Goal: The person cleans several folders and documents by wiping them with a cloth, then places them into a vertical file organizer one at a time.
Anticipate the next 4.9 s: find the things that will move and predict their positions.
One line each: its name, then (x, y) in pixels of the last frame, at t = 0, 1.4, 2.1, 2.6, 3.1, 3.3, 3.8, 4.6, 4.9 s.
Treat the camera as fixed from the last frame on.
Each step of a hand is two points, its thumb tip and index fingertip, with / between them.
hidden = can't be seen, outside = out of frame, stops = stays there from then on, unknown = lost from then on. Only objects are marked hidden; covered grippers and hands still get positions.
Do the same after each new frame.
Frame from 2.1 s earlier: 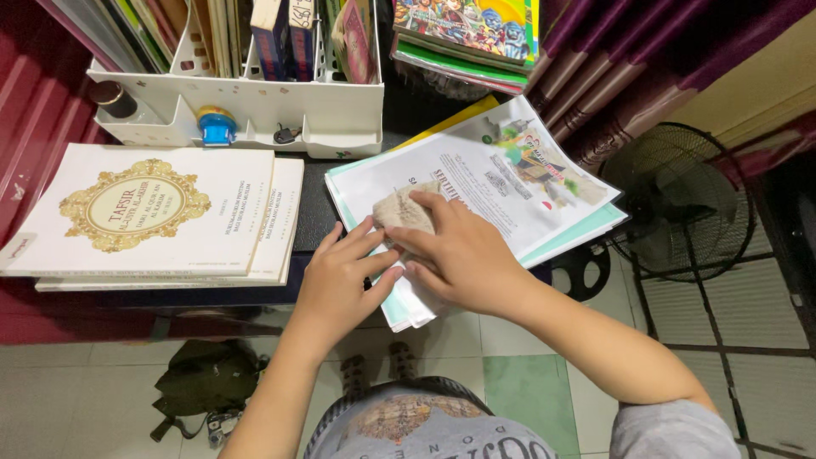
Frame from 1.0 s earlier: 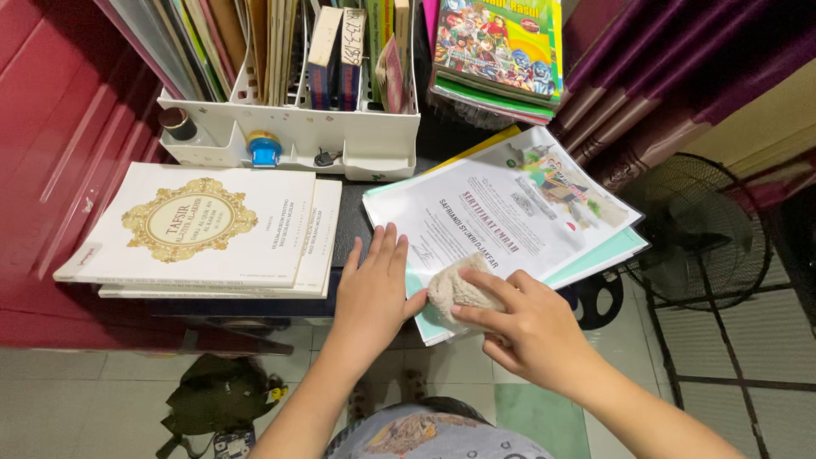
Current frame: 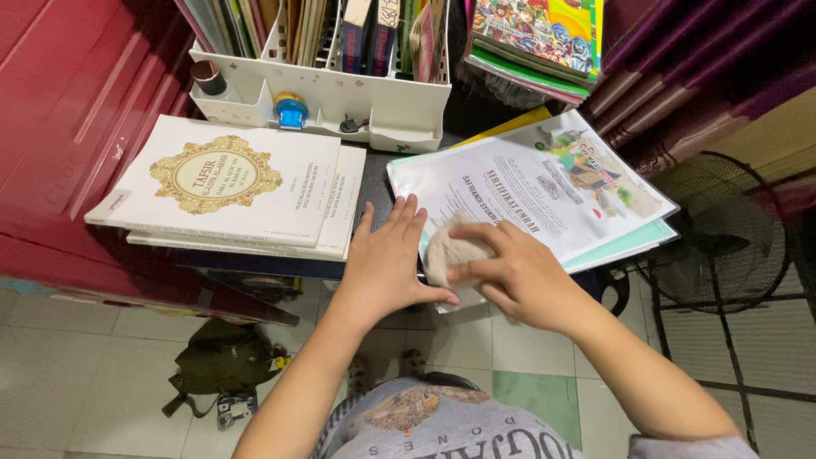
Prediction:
off-white cleaning cloth: (453, 258) (493, 154) (560, 131) (478, 189) (569, 145) (483, 208) (604, 162) (625, 197) (569, 206)
laminated white certificate: (525, 204) (532, 213) (513, 228) (527, 227) (520, 234) (521, 230) (507, 225) stops
left hand: (451, 306)/(416, 209) (452, 277)/(426, 217) (490, 255)/(457, 194) (490, 259)/(456, 201) (490, 258)/(456, 198) (488, 259)/(454, 201) (487, 256)/(457, 195) stops
right hand: (488, 290)/(456, 278) (493, 176)/(482, 151) (553, 154)/(547, 129) (495, 208)/(479, 179) (560, 166)/(562, 144) (500, 228)/(488, 200) (598, 181)/(595, 155) (611, 210)/(622, 182) (559, 230)/(565, 203)

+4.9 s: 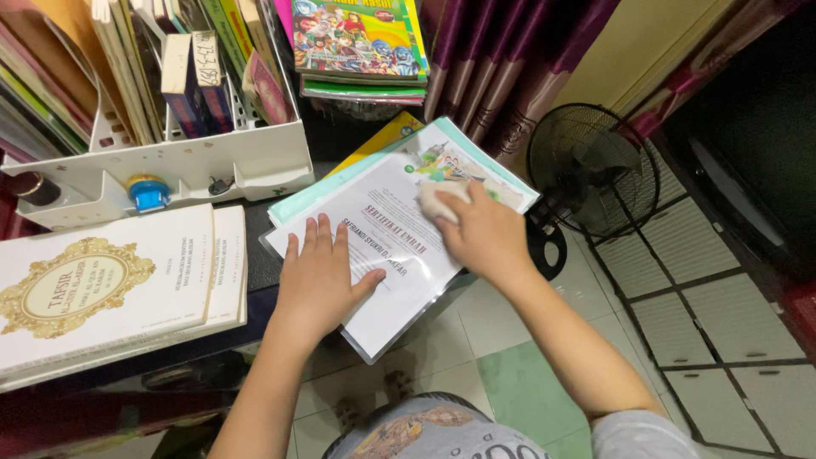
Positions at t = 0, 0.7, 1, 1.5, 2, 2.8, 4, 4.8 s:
off-white cleaning cloth: (441, 200) (511, 189) (544, 161) (394, 235) (410, 203) (503, 211) (585, 208) (383, 252)
laminated white certificate: (398, 233) (398, 231) (399, 233) (403, 224) (396, 225) (399, 224) (411, 232) (420, 218)
left hand: (381, 274)/(338, 223) (382, 276)/(339, 223) (386, 269)/(336, 222) (368, 255)/(343, 215) (377, 261)/(344, 216) (369, 334)/(378, 267) (328, 263)/(304, 216) (385, 295)/(343, 231)
right hand: (439, 225)/(437, 198) (509, 202)/(510, 180) (533, 174)/(539, 149) (407, 256)/(394, 230) (417, 216)/(415, 199) (502, 217)/(506, 195) (585, 212)/(587, 189) (408, 269)/(387, 249)

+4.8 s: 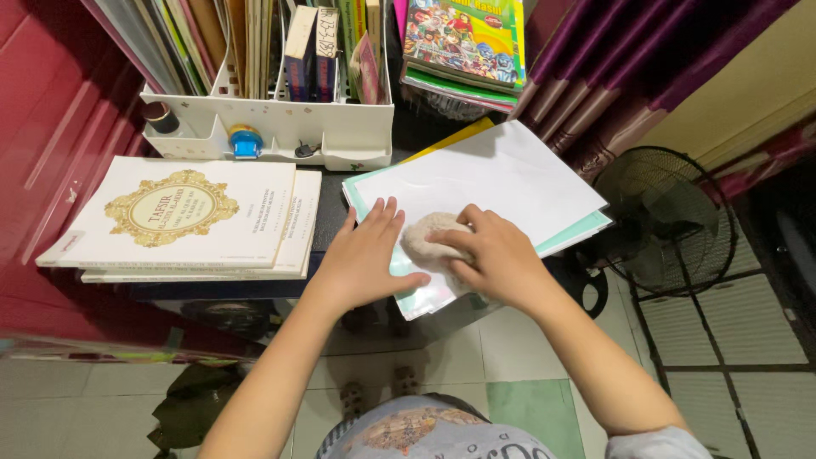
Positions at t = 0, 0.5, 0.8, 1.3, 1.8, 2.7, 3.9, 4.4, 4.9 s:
off-white cleaning cloth: (433, 238) (435, 267) (417, 253) (425, 239) (381, 180) (434, 156) (439, 172) (466, 143) (492, 126)
laminated white certificate: (474, 214) (474, 211) (475, 207) (466, 211) (473, 213) (472, 216) (460, 212) (451, 226) (443, 222)
left hand: (424, 281)/(396, 211) (416, 302)/(392, 211) (418, 304)/(394, 210) (422, 279)/(385, 203) (421, 279)/(368, 207) (413, 282)/(366, 210) (443, 238)/(406, 182) (438, 241)/(408, 200) (440, 229)/(411, 175)
right hand: (454, 260)/(438, 236) (460, 303)/(426, 282) (432, 282)/(404, 257) (443, 253)/(423, 234) (394, 195)/(376, 180) (432, 165)/(431, 143) (451, 193)/(431, 172) (465, 168)/(476, 157) (495, 140)/(504, 128)

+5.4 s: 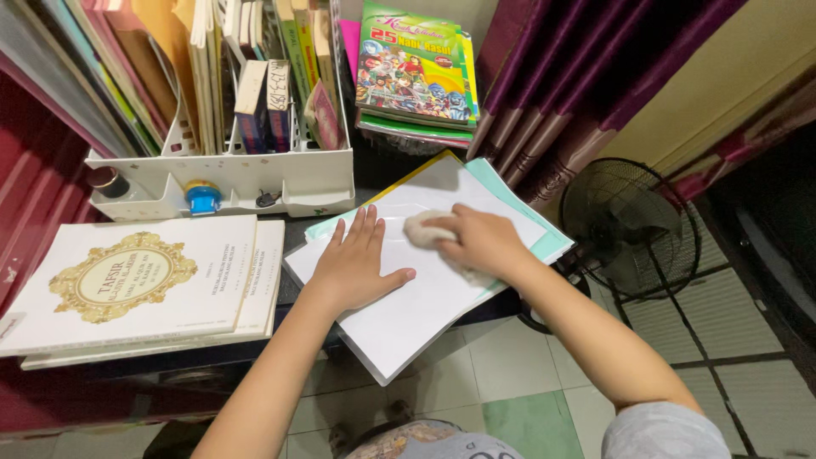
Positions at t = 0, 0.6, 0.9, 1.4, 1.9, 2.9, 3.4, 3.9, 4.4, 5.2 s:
off-white cleaning cloth: (431, 231) (409, 246) (468, 226) (447, 248) (498, 185) (376, 201) (510, 187) (606, 166) (685, 155) (435, 216)
laminated white certificate: (414, 261) (411, 257) (410, 258) (410, 257) (410, 254) (415, 254) (409, 266) (458, 262) (453, 247) (423, 282)
left hand: (411, 274)/(375, 217) (411, 273)/(376, 217) (412, 275)/(377, 217) (407, 263)/(375, 214) (409, 264)/(378, 213) (387, 278)/(349, 233) (383, 338)/(394, 281) (355, 273)/(361, 267) (307, 218)/(322, 209) (331, 277)/(332, 264)
right hand: (439, 247)/(428, 225) (430, 256)/(432, 239) (474, 244)/(477, 223) (453, 267)/(467, 252) (496, 198)/(499, 185) (374, 229)/(383, 213) (503, 210)/(502, 188) (621, 174)/(621, 152) (724, 172)/(730, 148) (440, 239)/(432, 217)

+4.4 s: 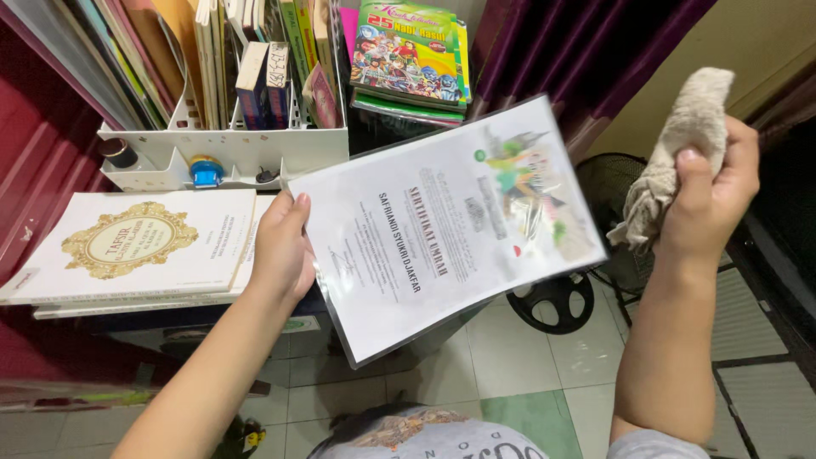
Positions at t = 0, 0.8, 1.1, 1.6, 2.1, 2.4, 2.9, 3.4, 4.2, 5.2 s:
off-white cleaning cloth: (676, 156) (427, 210) (412, 209) (411, 226) (384, 223) stops
laminated white certificate: (440, 227) (393, 246) (313, 267) (36, 311) outside outside outside outside outside outside
left hand: (303, 194)/(317, 188) (324, 252)/(325, 240) (247, 274)/(251, 264) outside outside outside outside outside outside (108, 123)/(79, 132)
right hand: (689, 153)/(695, 131) (430, 222)/(423, 203) (420, 216)/(413, 197) (360, 210)/(354, 185) (181, 145)/(187, 151) (51, 67)/(58, 76) outside (29, 15)/outside (62, 37)/outside (154, 92)/(92, 60)

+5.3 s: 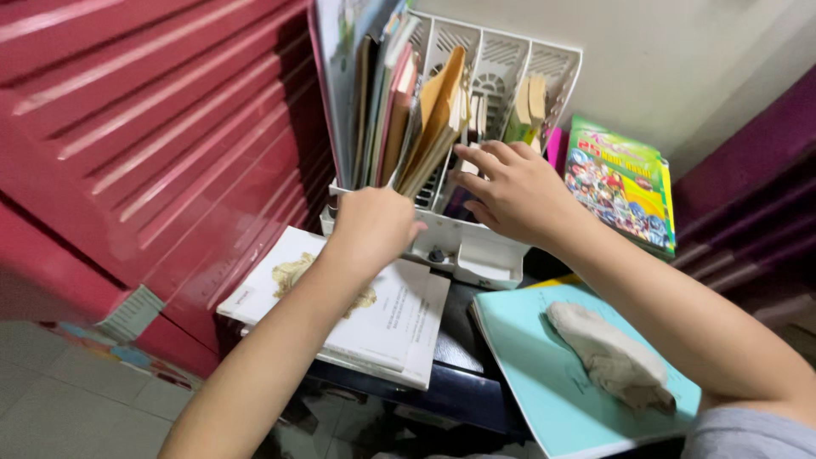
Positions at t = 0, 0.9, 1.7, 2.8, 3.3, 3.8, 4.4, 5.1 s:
off-white cleaning cloth: (609, 356) (577, 328) (532, 308) (518, 328) (583, 296) (643, 287) (629, 310) (623, 307)
turquoise document folder: (589, 372) (655, 375) (635, 365) (626, 367) (629, 365) (639, 371) (640, 406) (612, 397)
left hand: (421, 233)/(396, 228) (515, 402)/(538, 383) (505, 390)/(531, 376) (508, 388)/(528, 374) (512, 393)/(529, 376) (508, 397)/(530, 377) (568, 415)/(565, 370) (582, 404)/(583, 354)
right hand: (473, 207)/(457, 181) (590, 356)/(565, 332) (546, 336)/(518, 317) (548, 353)/(509, 331) (589, 323)/(571, 297) (646, 312)/(638, 288) (635, 330)/(615, 296) (626, 319)/(617, 299)

